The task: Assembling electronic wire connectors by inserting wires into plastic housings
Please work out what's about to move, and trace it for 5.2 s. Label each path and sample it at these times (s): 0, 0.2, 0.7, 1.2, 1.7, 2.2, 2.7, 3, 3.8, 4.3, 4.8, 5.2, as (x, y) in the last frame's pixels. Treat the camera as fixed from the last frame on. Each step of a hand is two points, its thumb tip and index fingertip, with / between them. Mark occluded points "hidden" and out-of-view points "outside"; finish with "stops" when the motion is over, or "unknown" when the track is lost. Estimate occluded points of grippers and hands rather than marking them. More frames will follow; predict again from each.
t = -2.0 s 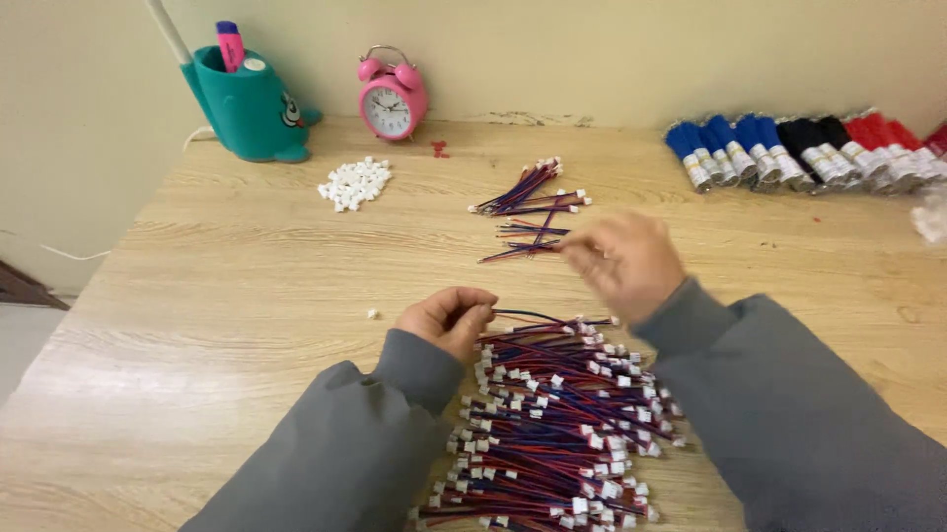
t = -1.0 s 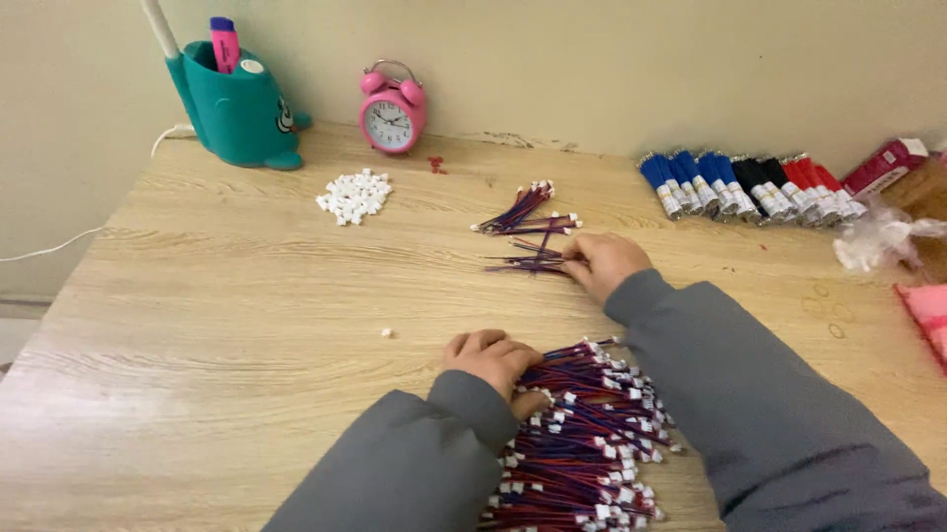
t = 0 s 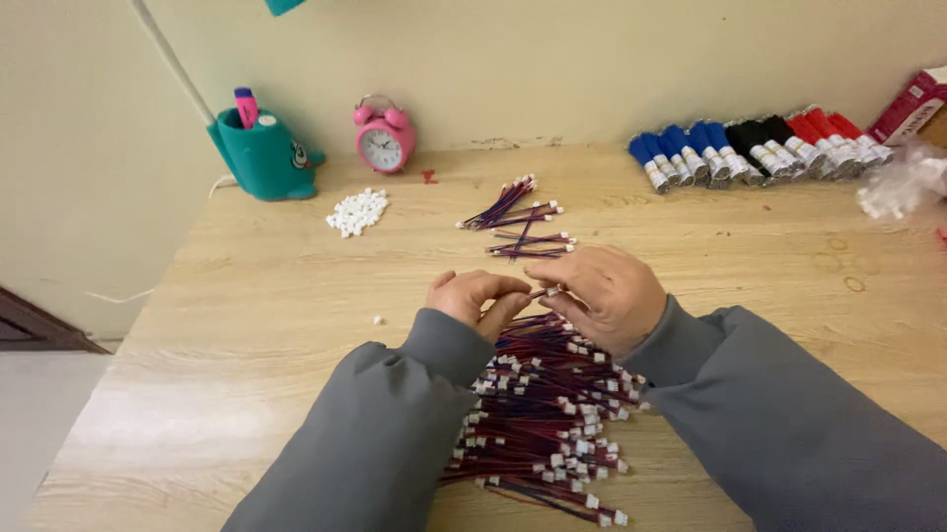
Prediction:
red and blue wire lead with white plug: (530, 294) (535, 304) (537, 288) (494, 292) (495, 295) (495, 298) (501, 294) (500, 299) (493, 302) stops
small white connector housing: (379, 319) (379, 319) (379, 319) (379, 319) (379, 319) (379, 319) hidden hidden (478, 303) stops
left hand: (528, 297)/(528, 291) (529, 306)/(529, 304) (484, 305)/(488, 304) (480, 303)/(481, 295) (477, 298)/(479, 297) (478, 302)/(476, 297) (372, 324)/(368, 304) (385, 326)/(383, 322) (470, 297)/(479, 296) (471, 299)/(480, 299) stops
right hand: (532, 297)/(525, 268) (542, 303)/(533, 275) (574, 284)/(570, 255) (501, 291)/(504, 300) (501, 290)/(503, 298) (496, 294)/(492, 295) (508, 297)/(508, 298) (505, 299)/(503, 296) (501, 301)/(502, 301) stops

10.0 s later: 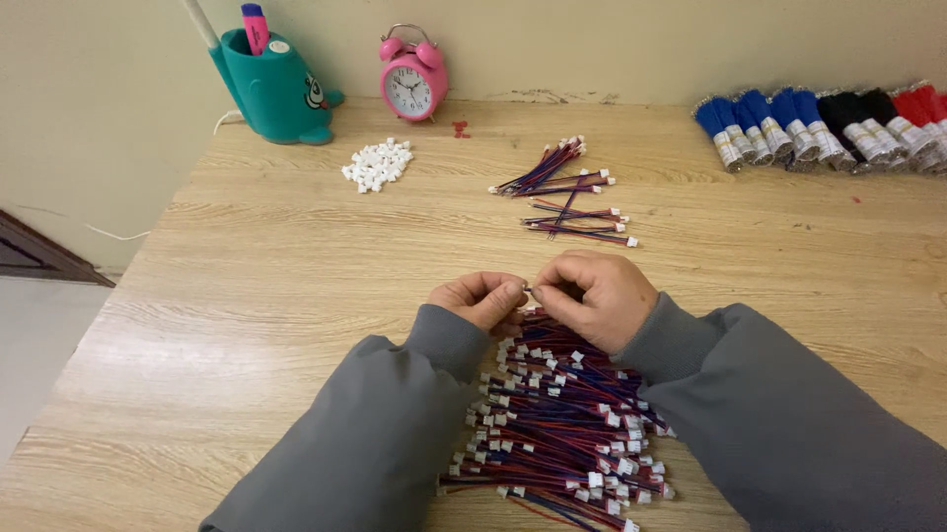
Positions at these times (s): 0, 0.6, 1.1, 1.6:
left hand: (515, 285)/(520, 287) (501, 269)/(501, 272) (499, 271)/(498, 261) (500, 276)/(502, 264)
right hand: (536, 290)/(539, 295) (522, 293)/(522, 287) (528, 294)/(535, 296) (534, 284)/(543, 290)

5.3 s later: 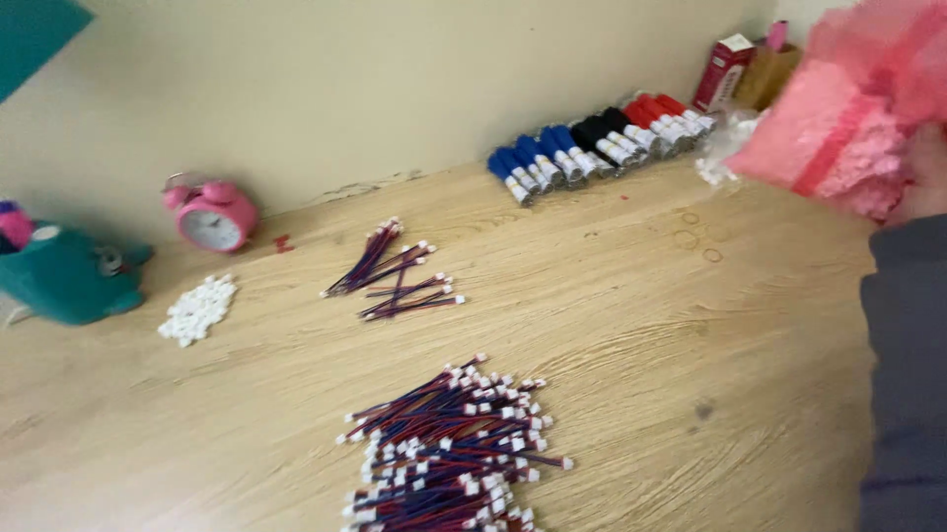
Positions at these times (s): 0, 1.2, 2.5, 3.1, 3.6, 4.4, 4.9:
pink plastic bag of housings: (840, 126) (276, 351) (286, 376) (291, 365) (301, 349) (403, 253) (407, 269)
handful of white connector housings: hidden hidden (162, 488) (192, 468) (198, 461) (139, 523) outside
right hand: (864, 148)/(864, 140) (345, 371)/(316, 339) (317, 384)/(329, 328) (319, 375)/(333, 323) (330, 363)/(344, 317) (437, 294)/(425, 258) (441, 308)/(426, 278)

